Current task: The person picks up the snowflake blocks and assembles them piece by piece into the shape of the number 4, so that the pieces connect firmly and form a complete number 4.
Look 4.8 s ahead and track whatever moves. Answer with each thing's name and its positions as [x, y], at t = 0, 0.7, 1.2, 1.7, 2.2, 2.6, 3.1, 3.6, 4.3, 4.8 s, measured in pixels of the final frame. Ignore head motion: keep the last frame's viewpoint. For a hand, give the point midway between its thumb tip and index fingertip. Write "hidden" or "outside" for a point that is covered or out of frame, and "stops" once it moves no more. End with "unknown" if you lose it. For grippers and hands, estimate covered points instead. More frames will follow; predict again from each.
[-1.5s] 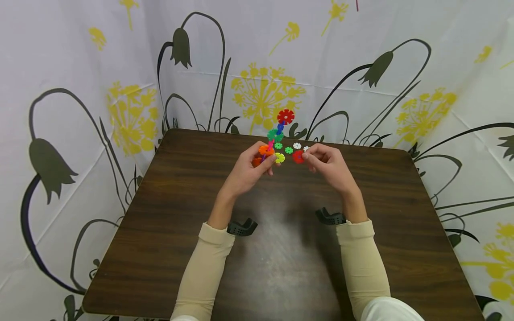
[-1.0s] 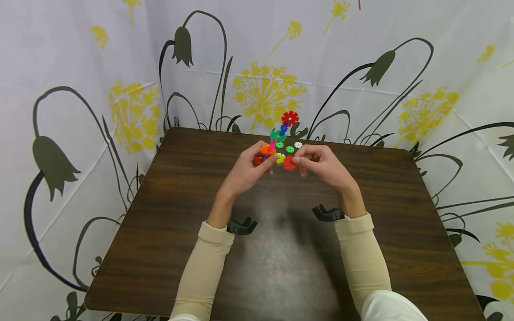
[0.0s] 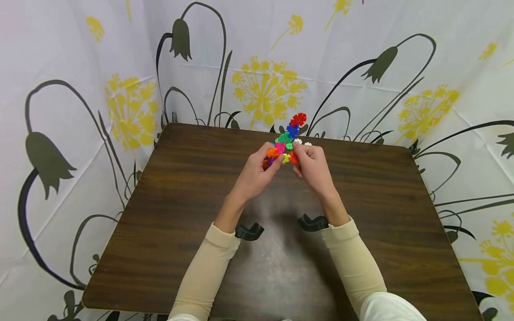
multicolored snowflake block assembly: [280, 147] [278, 150] [278, 151] [279, 151] [278, 152] [276, 151] [268, 145] [254, 142] [256, 137] [260, 135]
red snowflake block: [293, 158] [285, 160] [285, 160] [285, 160] [287, 161] [284, 161] [282, 152] [275, 143] [275, 140] [278, 138]
left hand: [271, 159] [269, 159] [268, 159] [271, 160] [264, 152] [263, 152] [257, 148] [263, 142] [265, 141] [268, 139]
right hand: [284, 155] [279, 157] [278, 158] [278, 157] [277, 158] [276, 157] [288, 148] [273, 152] stops

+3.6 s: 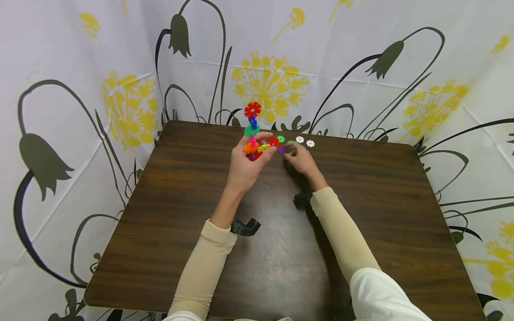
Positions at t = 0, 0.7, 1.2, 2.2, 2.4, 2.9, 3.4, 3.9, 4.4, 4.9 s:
multicolored snowflake block assembly: [254, 141] [255, 136] [260, 134] [269, 131] [268, 133] [272, 136] [273, 135] [265, 133] [261, 134] [262, 140]
red snowflake block: [275, 143] [275, 139] [279, 137] [287, 136] [286, 137] [288, 143] [290, 142] [282, 142] [277, 142] [282, 149]
purple snowflake block: [283, 150] [284, 150] [284, 152] [295, 142] [299, 139] [300, 139] [298, 139] [290, 136] [282, 137] [285, 142]
left hand: [263, 141] [265, 140] [268, 138] [276, 137] [276, 138] [278, 144] [281, 144] [275, 141] [269, 141] [270, 143]
right hand: [274, 150] [274, 152] [276, 151] [291, 142] [295, 139] [295, 138] [293, 140] [281, 137] [272, 138] [278, 143]

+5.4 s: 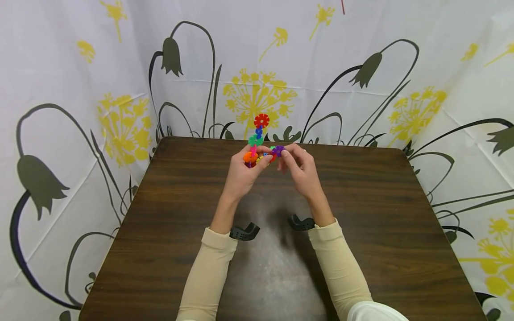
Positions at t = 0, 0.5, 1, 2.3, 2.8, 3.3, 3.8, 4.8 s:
multicolored snowflake block assembly: [255, 150] [251, 150] [242, 148] [250, 148] [250, 148] [249, 147] [252, 147] [257, 150]
white snowflake block: [302, 152] [302, 152] [302, 152] [304, 153] [302, 142] [303, 138] [299, 141] [291, 145]
left hand: [261, 154] [256, 155] [251, 150] [259, 154] [258, 153] [257, 154] [258, 154] [262, 156]
right hand: [271, 156] [277, 154] [296, 149] [295, 153] [295, 143] [297, 139] [294, 141] [288, 147]

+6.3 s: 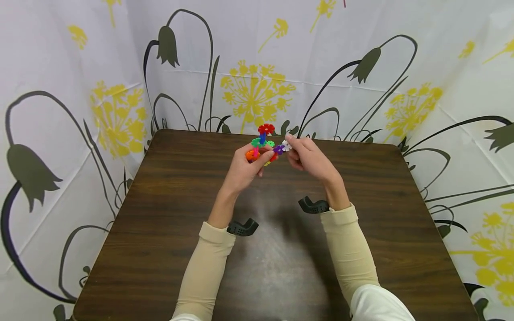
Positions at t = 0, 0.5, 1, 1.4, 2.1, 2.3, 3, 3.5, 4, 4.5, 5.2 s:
multicolored snowflake block assembly: [257, 150] [256, 144] [254, 144] [252, 144] [250, 142] [250, 141] [250, 142] [251, 142] stops
purple snowflake block: [279, 150] [279, 146] [278, 148] [276, 145] [274, 141] [273, 140] [273, 141] [275, 141] [275, 143] stops
white snowflake block: [286, 145] [289, 141] [288, 142] [286, 138] [282, 133] [281, 133] [281, 133] [283, 134] [284, 137] stops
purple snowflake block: [292, 152] [292, 152] [292, 152] [292, 152] [292, 154] [292, 154] [295, 135] [299, 128] [296, 132] [294, 134] [289, 131]
left hand: [263, 152] [262, 146] [260, 146] [260, 147] [255, 143] [254, 141] [255, 143] [256, 144] stops
right hand: [284, 147] [292, 145] [289, 151] [284, 150] [286, 153] [285, 155] [289, 134] [293, 128] [290, 130] [288, 131] [283, 136]

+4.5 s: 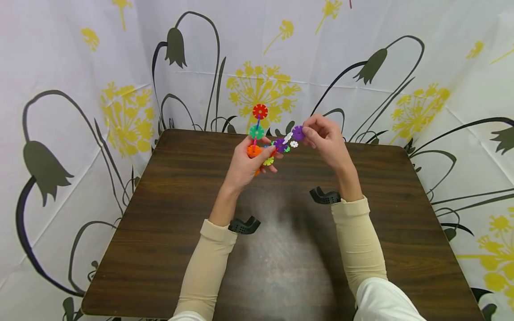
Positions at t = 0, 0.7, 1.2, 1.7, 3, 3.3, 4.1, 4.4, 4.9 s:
purple snowflake block: [299, 134] [295, 130] [296, 136] [292, 136] [286, 138] [291, 134] [298, 132] [299, 133] [295, 132]
right hand: [293, 131] [288, 136] [286, 140] [282, 140] [279, 143] [283, 141] [297, 139] [302, 139] [290, 143]

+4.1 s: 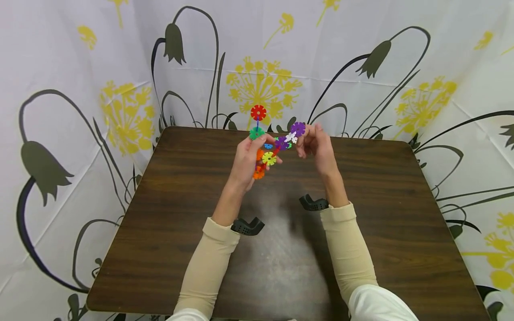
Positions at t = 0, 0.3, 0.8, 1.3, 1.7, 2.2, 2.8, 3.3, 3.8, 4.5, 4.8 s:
multicolored snowflake block assembly: [261, 146] [260, 146] [253, 144] [245, 146] [240, 145] [236, 146] stops
red snowflake block: [275, 151] [276, 152] [271, 151] [264, 149] [258, 149] [255, 147] [251, 144] stops
purple snowflake block: [282, 143] [283, 144] [278, 143] [270, 140] [263, 140] [260, 136] [255, 134] stops
white snowflake block: [292, 137] [293, 138] [286, 135] [277, 133] [272, 132] [266, 128] [258, 124] [259, 124] [258, 125] stops
purple snowflake block: [298, 129] [299, 130] [295, 129] [285, 125] [280, 124] [272, 119] [262, 114] [263, 114] [261, 115] stops
left hand: [260, 140] [259, 140] [258, 139] [250, 141] [244, 135] [242, 135] [240, 136] [240, 136] [238, 137] stops
right hand: [298, 136] [303, 135] [291, 140] [279, 145] [277, 146] stops

